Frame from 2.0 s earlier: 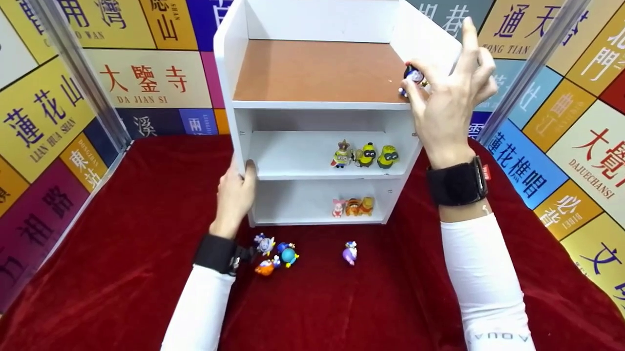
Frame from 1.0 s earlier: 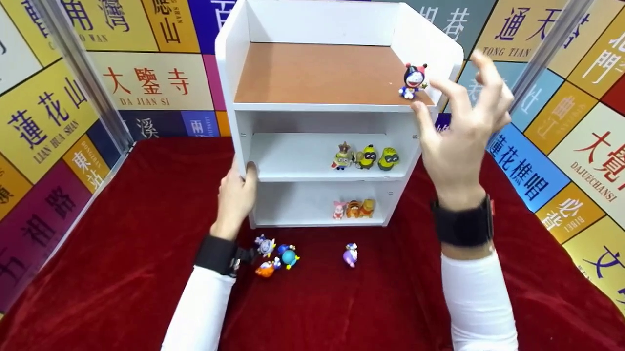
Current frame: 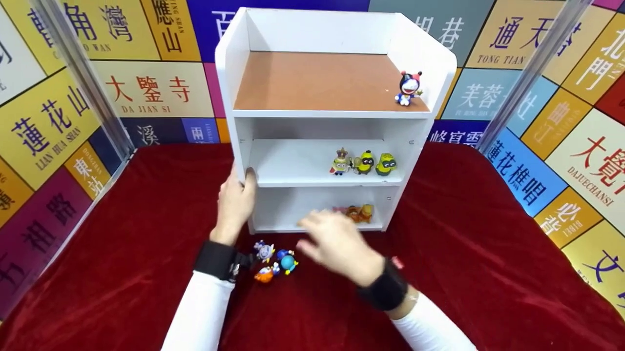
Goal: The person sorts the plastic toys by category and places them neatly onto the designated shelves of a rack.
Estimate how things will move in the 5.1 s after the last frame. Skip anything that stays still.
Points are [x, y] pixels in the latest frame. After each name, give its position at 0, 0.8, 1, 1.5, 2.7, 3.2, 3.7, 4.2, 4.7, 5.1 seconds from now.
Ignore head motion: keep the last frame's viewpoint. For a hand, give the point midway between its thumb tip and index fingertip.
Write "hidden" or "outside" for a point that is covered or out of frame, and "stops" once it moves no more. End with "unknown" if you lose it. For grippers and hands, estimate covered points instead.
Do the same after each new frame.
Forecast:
Doraemon figure with teal hat: [286, 261] [283, 261] [284, 262] [291, 270] [292, 244] [296, 229] [304, 225] [318, 204] [370, 129] [379, 92]
right hand: [304, 230] [291, 263] [292, 262] [294, 263] [293, 243] [294, 227] [300, 223] [320, 199] [375, 122] [383, 81]

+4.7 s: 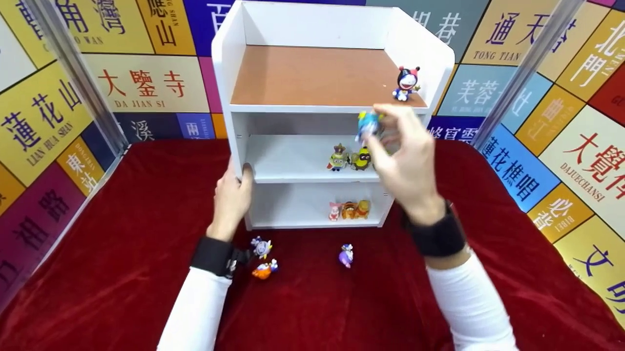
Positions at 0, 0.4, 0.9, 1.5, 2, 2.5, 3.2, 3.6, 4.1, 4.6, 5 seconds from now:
Doraemon figure with teal hat: [368, 125] [377, 88] [379, 83] stops
Doraemon figure with purple hat: [346, 255] [346, 255] [346, 255] [346, 255] [346, 255] [346, 255] [346, 255] [343, 256] [339, 252] [335, 239] [333, 243]
right hand: [373, 118] [382, 76] [384, 71] [382, 69] [390, 69] [394, 150] [351, 239] [347, 254] [343, 254] [337, 243] [336, 246]

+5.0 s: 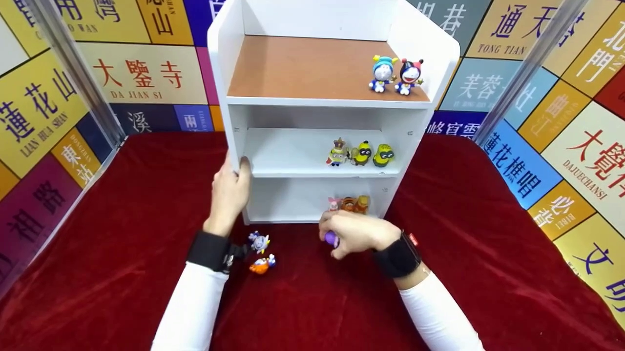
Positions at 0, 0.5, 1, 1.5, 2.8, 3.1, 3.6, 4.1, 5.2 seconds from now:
Doraemon figure with purple hat: [332, 239] [319, 220] [324, 207] [332, 199] [361, 78] [358, 75] stops
right hand: [335, 241] [320, 219] [322, 203] [332, 191] [365, 66] [363, 63] [361, 60] [362, 58] [337, 199]

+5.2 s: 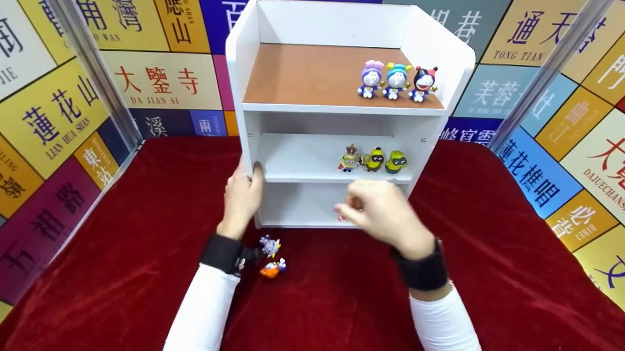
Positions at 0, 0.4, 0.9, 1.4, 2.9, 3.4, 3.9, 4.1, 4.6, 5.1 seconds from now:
Doraemon figure with orange hat: [272, 269] [272, 269] [276, 274] [295, 272] [297, 244] [311, 193] [343, 93] [343, 87] [344, 84] [348, 80]
right hand: [349, 205] [291, 258] [288, 278] [299, 269] [294, 245] [312, 188] [346, 86] [346, 76] [346, 72] [348, 70]

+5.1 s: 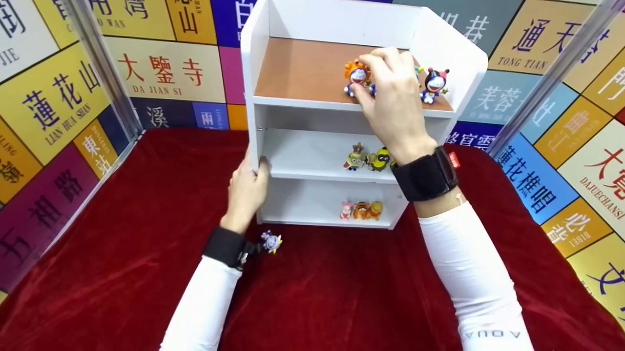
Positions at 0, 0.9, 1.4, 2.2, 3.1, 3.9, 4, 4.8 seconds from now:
Doraemon figure with lavender-white and yellow hat: [271, 242] [271, 242] [271, 242] [271, 242] [269, 241] [286, 253] [288, 254] [296, 233]
right hand: [361, 68] [362, 64] [373, 66] [311, 211] [285, 247] [290, 243] [294, 246] [298, 231]

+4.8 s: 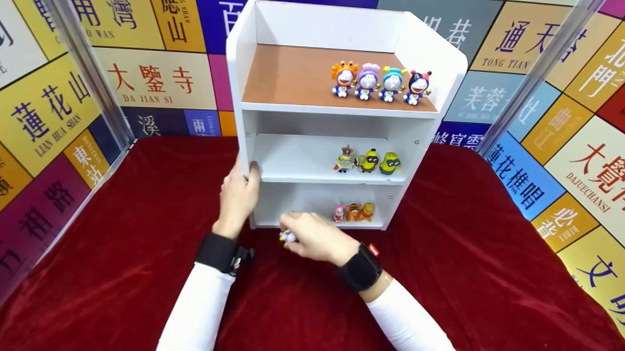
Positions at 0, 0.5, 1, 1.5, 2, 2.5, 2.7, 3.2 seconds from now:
Doraemon figure with lavender-white and yellow hat: [288, 236] [287, 222] [299, 217] [323, 94] [317, 85] [314, 83] stops
right hand: [290, 234] [286, 222] [293, 212] [329, 88] [322, 77] [320, 72] stops

